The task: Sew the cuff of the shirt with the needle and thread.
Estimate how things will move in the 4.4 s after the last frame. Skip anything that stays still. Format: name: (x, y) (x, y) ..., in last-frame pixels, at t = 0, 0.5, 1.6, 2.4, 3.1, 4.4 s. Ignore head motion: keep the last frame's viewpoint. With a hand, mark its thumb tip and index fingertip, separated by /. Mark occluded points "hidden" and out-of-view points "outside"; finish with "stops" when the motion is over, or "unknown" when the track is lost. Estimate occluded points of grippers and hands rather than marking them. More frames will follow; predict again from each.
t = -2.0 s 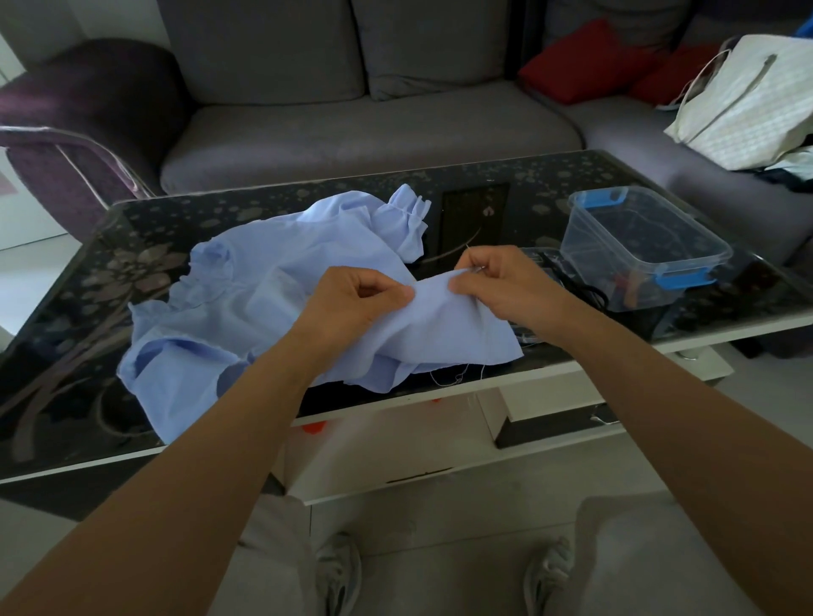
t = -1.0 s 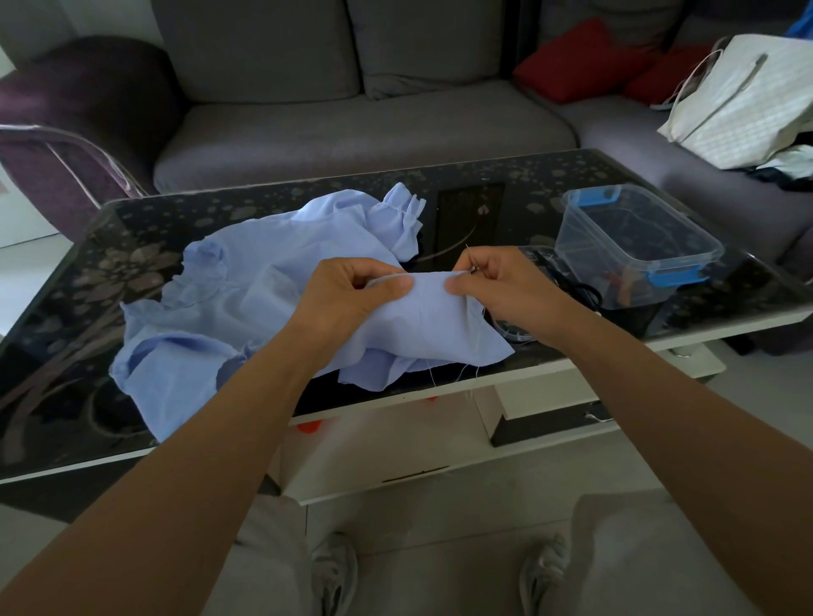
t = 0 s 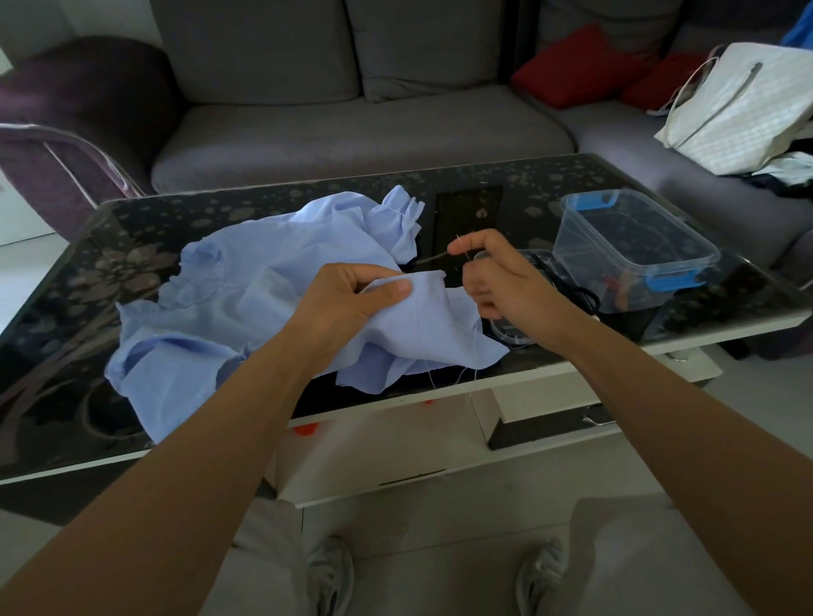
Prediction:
sewing needle with white thread: (465, 251) (439, 288) (442, 298) (432, 298) (434, 293) (427, 293)
left hand: (404, 281)/(410, 287) (402, 283)/(409, 287) (407, 289)/(413, 299) (410, 297)/(404, 309) (406, 290)/(415, 299) (421, 298)/(426, 302)
right hand: (468, 269)/(450, 251) (446, 284)/(437, 289) (456, 297)/(421, 257) (448, 297)/(430, 297) (446, 292)/(432, 299) (435, 291)/(419, 283)

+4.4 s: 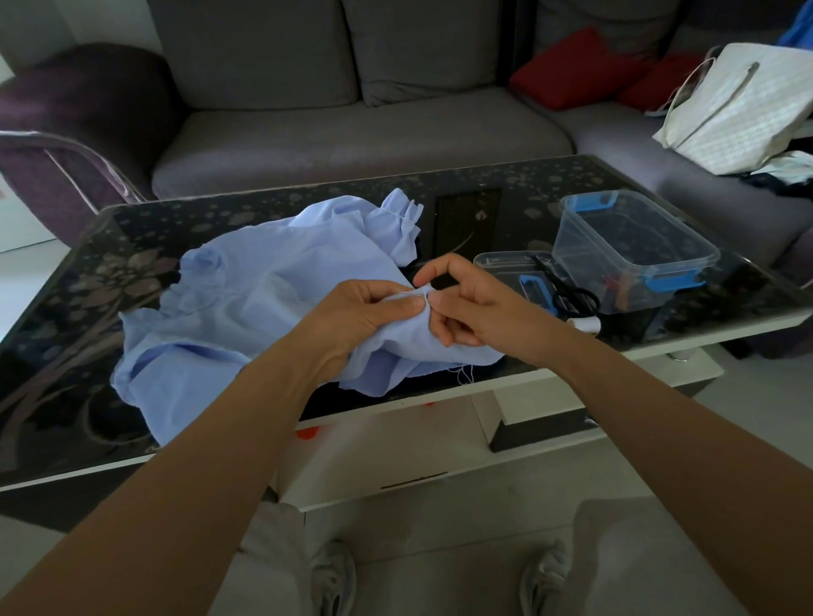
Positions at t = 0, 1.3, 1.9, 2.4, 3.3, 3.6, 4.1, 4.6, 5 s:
sewing needle with white thread: (427, 296) (479, 308) (420, 299) (421, 297) (465, 463) (418, 318) (407, 280) (441, 436) (412, 291)
left hand: (421, 301)/(425, 305) (374, 276)/(373, 290) (408, 298)/(412, 303) (410, 293)/(413, 304) (374, 267)/(381, 280) (381, 270)/(386, 289) (392, 278)/(393, 283) (387, 271)/(382, 274) (405, 267)/(388, 273)
right hand: (435, 295)/(418, 287) (474, 327)/(475, 309) (426, 298)/(423, 302) (426, 295)/(423, 294) (477, 480)/(478, 497) (423, 322)/(412, 331) (393, 292)/(401, 298) (442, 462)/(444, 460) (403, 298)/(414, 301)

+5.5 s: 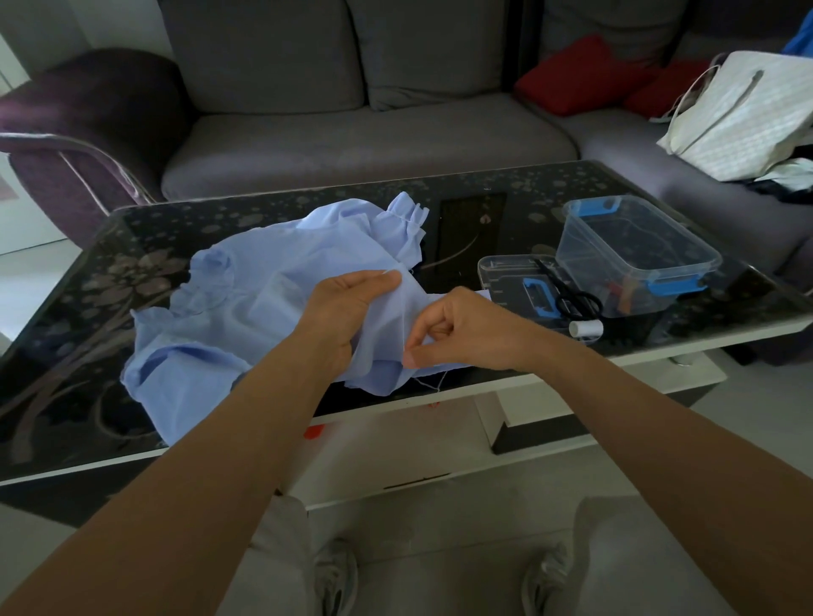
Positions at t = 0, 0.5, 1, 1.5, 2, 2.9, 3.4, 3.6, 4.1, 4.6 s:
sewing needle with white thread: (409, 352) (424, 417) (439, 279) (413, 293) (404, 317) (458, 285) (519, 245) (519, 249) (441, 288) (445, 291)
left hand: (401, 270)/(394, 275) (395, 271)/(397, 277) (406, 279)/(414, 290) (403, 281)/(407, 287) (395, 278)/(402, 288) (370, 273)/(386, 284) (360, 273)/(362, 295) (380, 275)/(382, 286) (395, 303)/(391, 294) (366, 310)/(363, 310)
right hand: (406, 355)/(409, 359) (424, 429)/(429, 431) (441, 281)/(434, 280) (409, 298)/(413, 303) (404, 321)/(407, 326) (440, 293)/(444, 306) (476, 263)/(472, 272) (476, 274)/(472, 267) (411, 296)/(431, 307) (420, 300)/(434, 310)

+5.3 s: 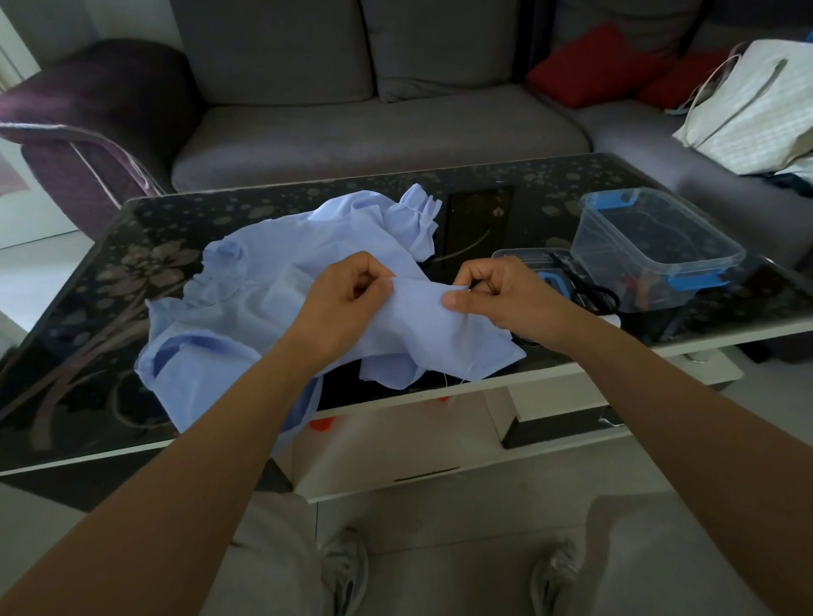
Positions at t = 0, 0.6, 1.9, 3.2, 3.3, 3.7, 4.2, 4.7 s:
sewing needle with white thread: (467, 287) (465, 287) (445, 286) (443, 297) (444, 291) (442, 291) (441, 292) (439, 285)
left hand: (384, 278)/(386, 290) (416, 286)/(414, 295) (409, 275)/(413, 286) (423, 291)/(420, 299) (417, 287)/(418, 293) (415, 289)/(425, 293) (420, 291)/(428, 293) (430, 285)/(432, 294)
right hand: (443, 297)/(455, 306) (442, 293)/(453, 304) (460, 283)/(437, 280) (452, 296)/(443, 303) (454, 292)/(442, 297) (456, 292)/(445, 300) (448, 295)/(445, 301) (443, 282)/(448, 298)

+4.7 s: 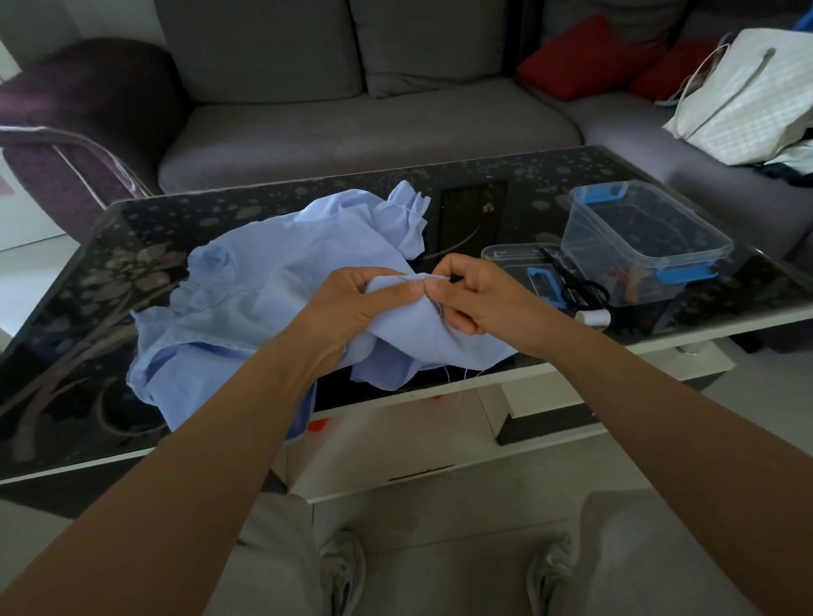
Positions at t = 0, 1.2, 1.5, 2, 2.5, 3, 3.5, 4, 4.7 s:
sewing needle with white thread: (424, 285) (365, 263) (390, 271) (410, 282) (422, 283) (409, 279) (417, 293) (435, 308) (410, 380)
left hand: (415, 284)/(418, 293) (346, 252)/(344, 263) (375, 262)/(372, 271) (395, 271)/(393, 278) (401, 282)/(403, 285) (408, 283)/(405, 288) (399, 278)/(391, 295) (377, 263)/(372, 267) (385, 262)/(382, 272)
right hand: (428, 281)/(433, 297) (495, 351)/(498, 350) (485, 277)/(482, 270) (438, 277)/(431, 269) (430, 287)/(428, 284) (438, 273)/(438, 256) (412, 278)/(411, 284) (440, 320)/(438, 320) (419, 405)/(414, 403)

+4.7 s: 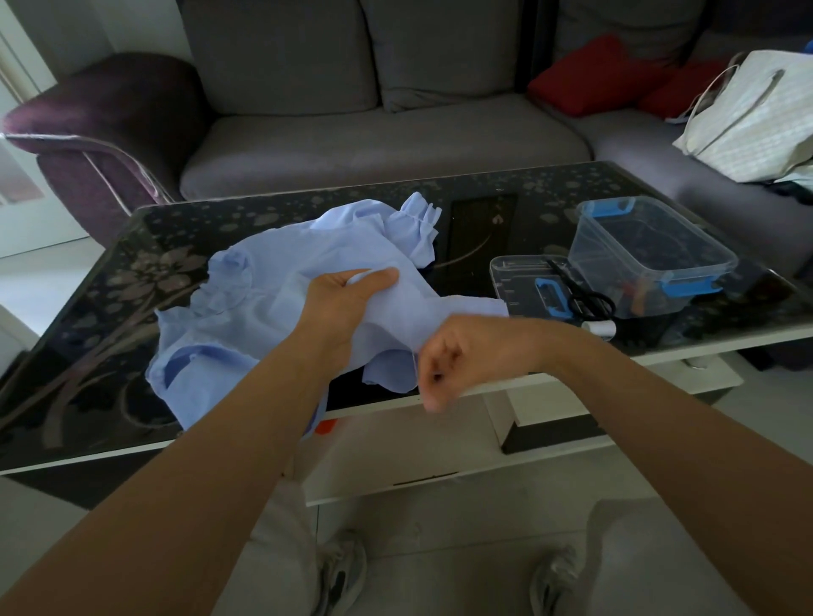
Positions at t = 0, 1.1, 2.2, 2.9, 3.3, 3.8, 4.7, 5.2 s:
sewing needle with white thread: (419, 381) (415, 364) (417, 290) (446, 328) (447, 293) (413, 310) (448, 315) (448, 316)
left hand: (398, 269)/(395, 278) (398, 268)/(396, 277) (413, 279)/(414, 284) (382, 264)/(378, 269) (380, 263)/(377, 268) (387, 274)/(390, 278) (438, 310)/(447, 317) (337, 269)/(346, 275)
right hand: (427, 405)/(423, 403) (417, 372)/(419, 372) (413, 291)/(419, 296) (454, 339)/(459, 344) (451, 289)/(447, 286) (411, 310)/(414, 316) (453, 315)/(452, 323) (470, 326)/(473, 331)

